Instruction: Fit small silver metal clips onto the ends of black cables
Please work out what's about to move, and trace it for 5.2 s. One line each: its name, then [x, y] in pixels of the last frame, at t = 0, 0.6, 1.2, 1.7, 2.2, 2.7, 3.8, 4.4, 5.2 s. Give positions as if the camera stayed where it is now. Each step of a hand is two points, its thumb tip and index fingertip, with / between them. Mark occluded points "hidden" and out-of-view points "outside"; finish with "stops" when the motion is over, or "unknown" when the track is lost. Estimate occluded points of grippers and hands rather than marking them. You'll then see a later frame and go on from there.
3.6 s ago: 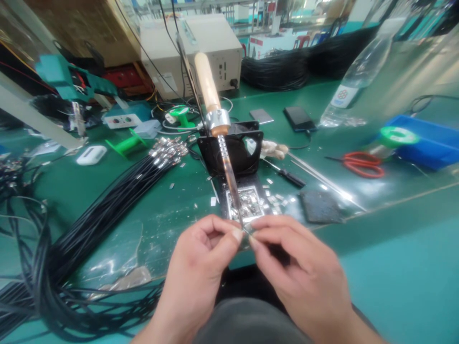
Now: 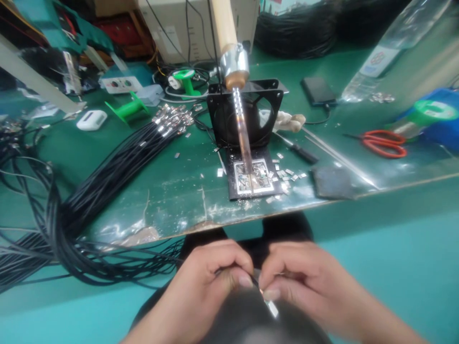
black cable with silver connector: [255, 282] [257, 253] [255, 248] [257, 251] [260, 246] [258, 248] [261, 241] [260, 240] [259, 236]
left hand: [244, 270]/[248, 292] [253, 257]/[263, 259] [249, 253]/[258, 258] [252, 254]/[262, 258] [254, 250]/[262, 256] [253, 251]/[263, 260] [257, 242]/[260, 250] [259, 237]/[261, 249] [257, 233]/[256, 245]
right hand: [259, 286]/[264, 299] [270, 247]/[267, 260] [276, 244]/[270, 241] [268, 248]/[264, 258] [271, 240]/[267, 248] [270, 247]/[262, 253] [269, 234]/[268, 252] [269, 235]/[266, 251] [266, 231]/[264, 243]

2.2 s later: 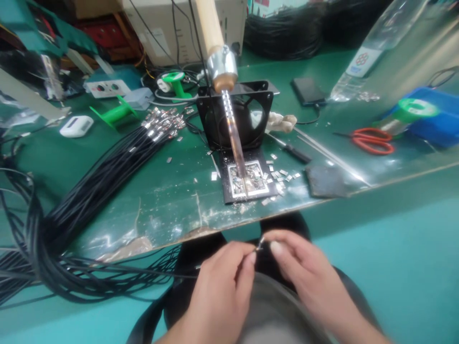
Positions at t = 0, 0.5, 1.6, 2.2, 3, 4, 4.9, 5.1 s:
black cable with silver connector: [257, 249] [255, 252] [258, 245] [257, 244] [256, 240] [252, 215] [250, 208] [249, 206]
left hand: [251, 254]/[260, 260] [251, 255]/[261, 264] [254, 246]/[258, 254] [256, 242]/[258, 253] [253, 238]/[252, 251] [247, 211]/[248, 222] [249, 208]/[251, 217] [248, 206]/[249, 215]
right hand: [268, 243]/[265, 251] [267, 251]/[259, 257] [265, 238]/[265, 256] [266, 239]/[263, 255] [262, 235]/[261, 247] [277, 224]/[269, 222] [263, 216]/[254, 226] [261, 212]/[252, 221]

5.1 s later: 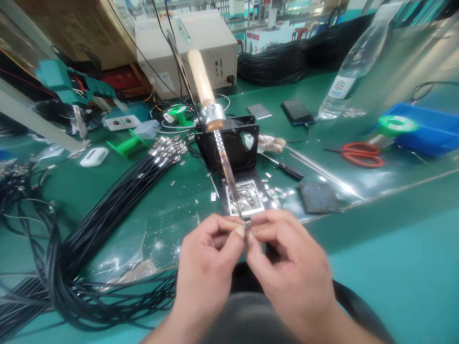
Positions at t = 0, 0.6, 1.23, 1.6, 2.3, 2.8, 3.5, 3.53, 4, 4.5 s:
black cable with silver connector: [246, 227] [244, 226] [242, 224] [243, 225] [242, 225] [243, 224] [244, 231] [244, 231] [244, 226] [247, 237]
left hand: [245, 227]/[247, 235] [241, 225]/[242, 232] [241, 222]/[241, 229] [240, 220]/[241, 228] [241, 222]/[242, 230] [240, 222]/[241, 231] [242, 227]/[240, 238] [242, 227]/[240, 238] [244, 223]/[241, 235] [247, 233]/[243, 248]
right hand: [257, 233]/[248, 242] [255, 233]/[248, 242] [253, 230]/[247, 238] [254, 229]/[247, 236] [253, 229]/[246, 238] [252, 228]/[245, 237] [248, 222]/[257, 236] [248, 222]/[256, 236] [250, 221]/[256, 228] [252, 226]/[259, 239]

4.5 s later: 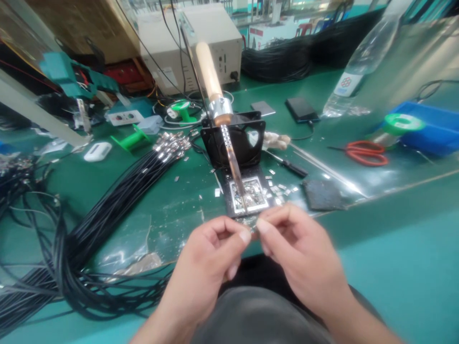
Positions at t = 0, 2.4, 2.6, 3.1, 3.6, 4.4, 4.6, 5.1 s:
black cable with silver connector: hidden [128, 184] [130, 185] [34, 134] [234, 268] [264, 270] stops
left hand: [252, 228]/[248, 242] [133, 186]/[128, 180] [131, 187]/[125, 182] [46, 160]/[48, 163] [234, 279]/[239, 299] [253, 271]/[263, 285] [252, 268]/[261, 280] [252, 266]/[259, 284]

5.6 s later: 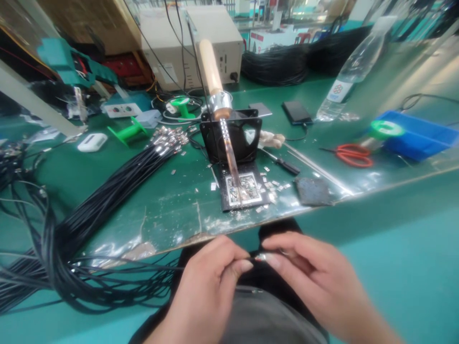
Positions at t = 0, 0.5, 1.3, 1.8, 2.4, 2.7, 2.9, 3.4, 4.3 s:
black cable with silver connector: [253, 258] [255, 264] [255, 291] [253, 285] [254, 282] [250, 266] [250, 264] [252, 257] [250, 248]
left hand: [244, 256]/[251, 272] [242, 260]/[253, 272] [237, 275]/[253, 299] [236, 270]/[250, 294] [247, 281]/[253, 294] [243, 267]/[250, 272] [243, 266]/[249, 272] [248, 258]/[254, 265] [247, 247]/[257, 250]
right hand: [267, 253]/[260, 252] [265, 263]/[256, 274] [267, 255]/[277, 275] [274, 275]/[252, 281] [268, 267]/[269, 285] [267, 250]/[265, 268] [262, 252]/[261, 270] [263, 252]/[264, 271] [259, 244]/[257, 260]

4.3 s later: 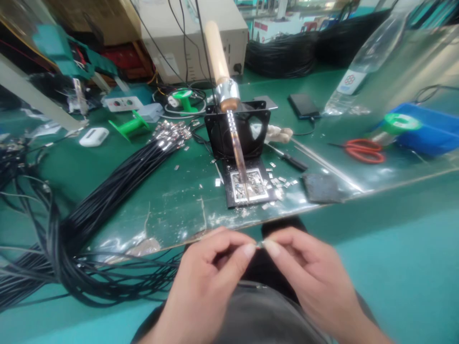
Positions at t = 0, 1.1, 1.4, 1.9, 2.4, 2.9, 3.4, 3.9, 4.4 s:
black cable with silver connector: [257, 246] [252, 243] [251, 243] [252, 242] [258, 248] [259, 256] [259, 255] [256, 248] [257, 246]
thin silver solder wire: hidden hidden hidden hidden [283, 261] [274, 273] hidden hidden hidden
left hand: [254, 245]/[265, 248] [251, 237]/[246, 253] [252, 238]/[244, 252] [256, 236]/[244, 249] [256, 243]/[257, 259] [255, 249]/[257, 268] [252, 249]/[258, 265] [251, 244]/[254, 258] [253, 243]/[254, 259]
right hand: [266, 242]/[264, 257] [260, 238]/[261, 254] [259, 238]/[259, 256] [258, 239]/[258, 255] [277, 242]/[260, 237] [282, 258]/[260, 252] [283, 240]/[267, 240] [263, 242]/[263, 264] [265, 244]/[264, 264]

